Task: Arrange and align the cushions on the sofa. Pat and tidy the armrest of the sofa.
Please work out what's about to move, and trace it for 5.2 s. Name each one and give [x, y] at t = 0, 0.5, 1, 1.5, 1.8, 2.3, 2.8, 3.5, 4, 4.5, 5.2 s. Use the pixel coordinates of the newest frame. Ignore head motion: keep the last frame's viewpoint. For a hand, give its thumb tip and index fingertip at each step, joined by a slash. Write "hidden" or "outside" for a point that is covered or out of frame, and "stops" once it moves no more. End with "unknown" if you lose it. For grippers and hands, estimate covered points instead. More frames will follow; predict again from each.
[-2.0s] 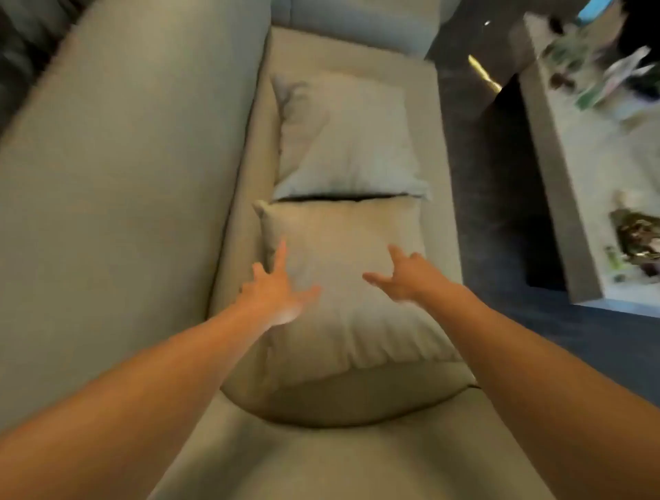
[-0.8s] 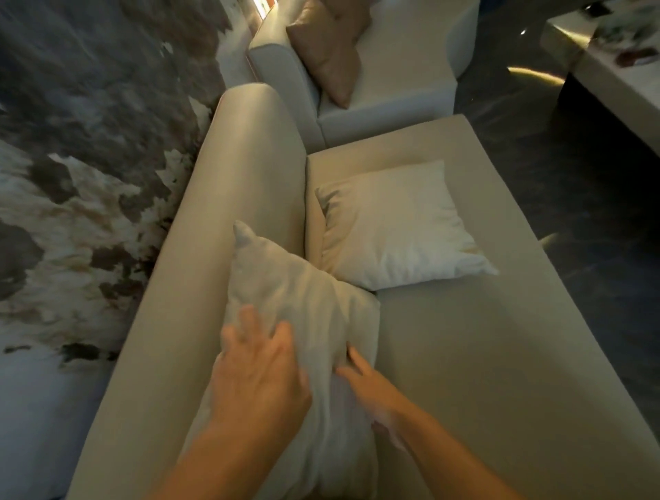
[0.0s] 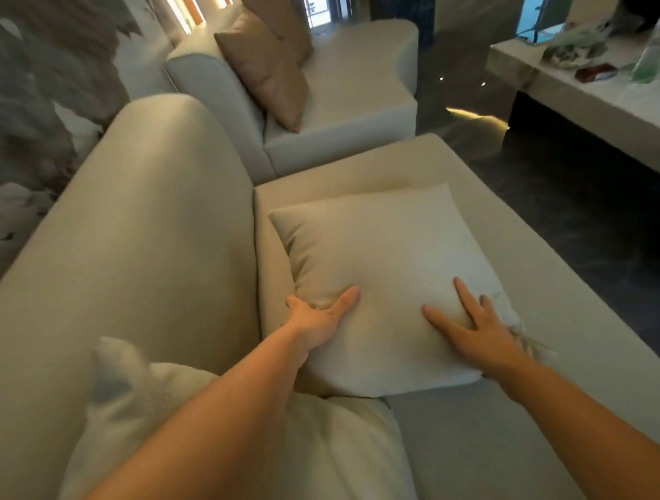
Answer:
light grey square cushion: [392, 289] [303, 211] [255, 227] [189, 218] [219, 243] stops
cream sofa section with curved armrest: [433, 423] [433, 423] [433, 423] [433, 423] [433, 423] [433, 423] outside outside [410, 498] [425, 468] outside
left hand: [355, 286]/[291, 297] [266, 148]/[238, 130] [243, 211]/[221, 178] [138, 293]/[146, 267] outside unknown
right hand: [423, 310]/[452, 275] [342, 214]/[351, 217] [301, 258]/[317, 245] outside unknown

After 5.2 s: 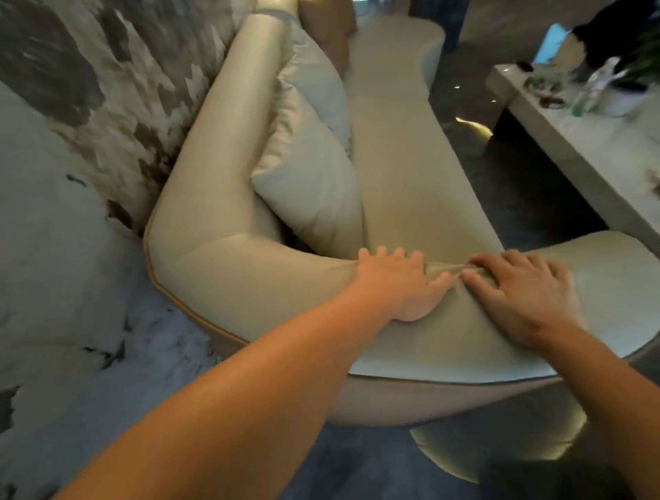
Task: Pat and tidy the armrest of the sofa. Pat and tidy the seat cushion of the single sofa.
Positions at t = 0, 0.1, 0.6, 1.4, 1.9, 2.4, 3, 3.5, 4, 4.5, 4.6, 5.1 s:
left hand: [447, 274]/[412, 266] [442, 279]/[411, 266] [391, 295]/[368, 288] unknown
right hand: [465, 272]/[467, 263] [449, 269]/[462, 269] [416, 292]/[430, 281] unknown

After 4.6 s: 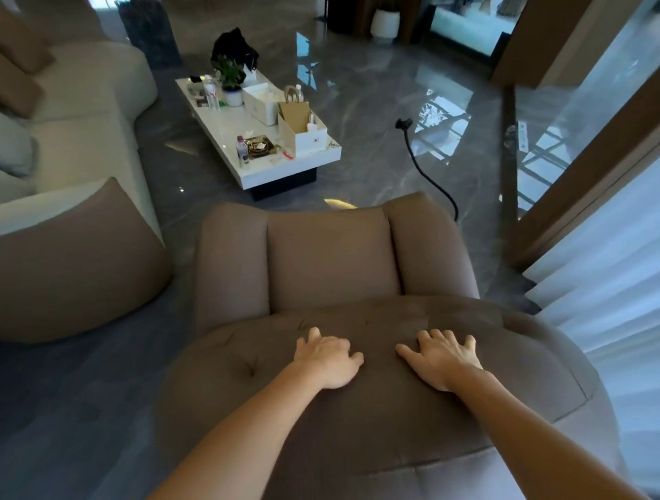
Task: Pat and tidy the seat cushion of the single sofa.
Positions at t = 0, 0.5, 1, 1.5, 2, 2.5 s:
brown leather armchair: [345, 330] [324, 320] [306, 309] [292, 298] [284, 293] [288, 289]
left hand: [359, 349]/[342, 359] [283, 315]/[273, 321] [228, 275]/[218, 280] [193, 242]/[193, 245] [184, 220]/[189, 226] [182, 214]/[188, 220]
right hand: [398, 343]/[419, 344] [320, 319]/[350, 331] [255, 290]/[290, 310] [203, 258]/[231, 289] [188, 233]/[212, 267] [190, 232]/[212, 260]

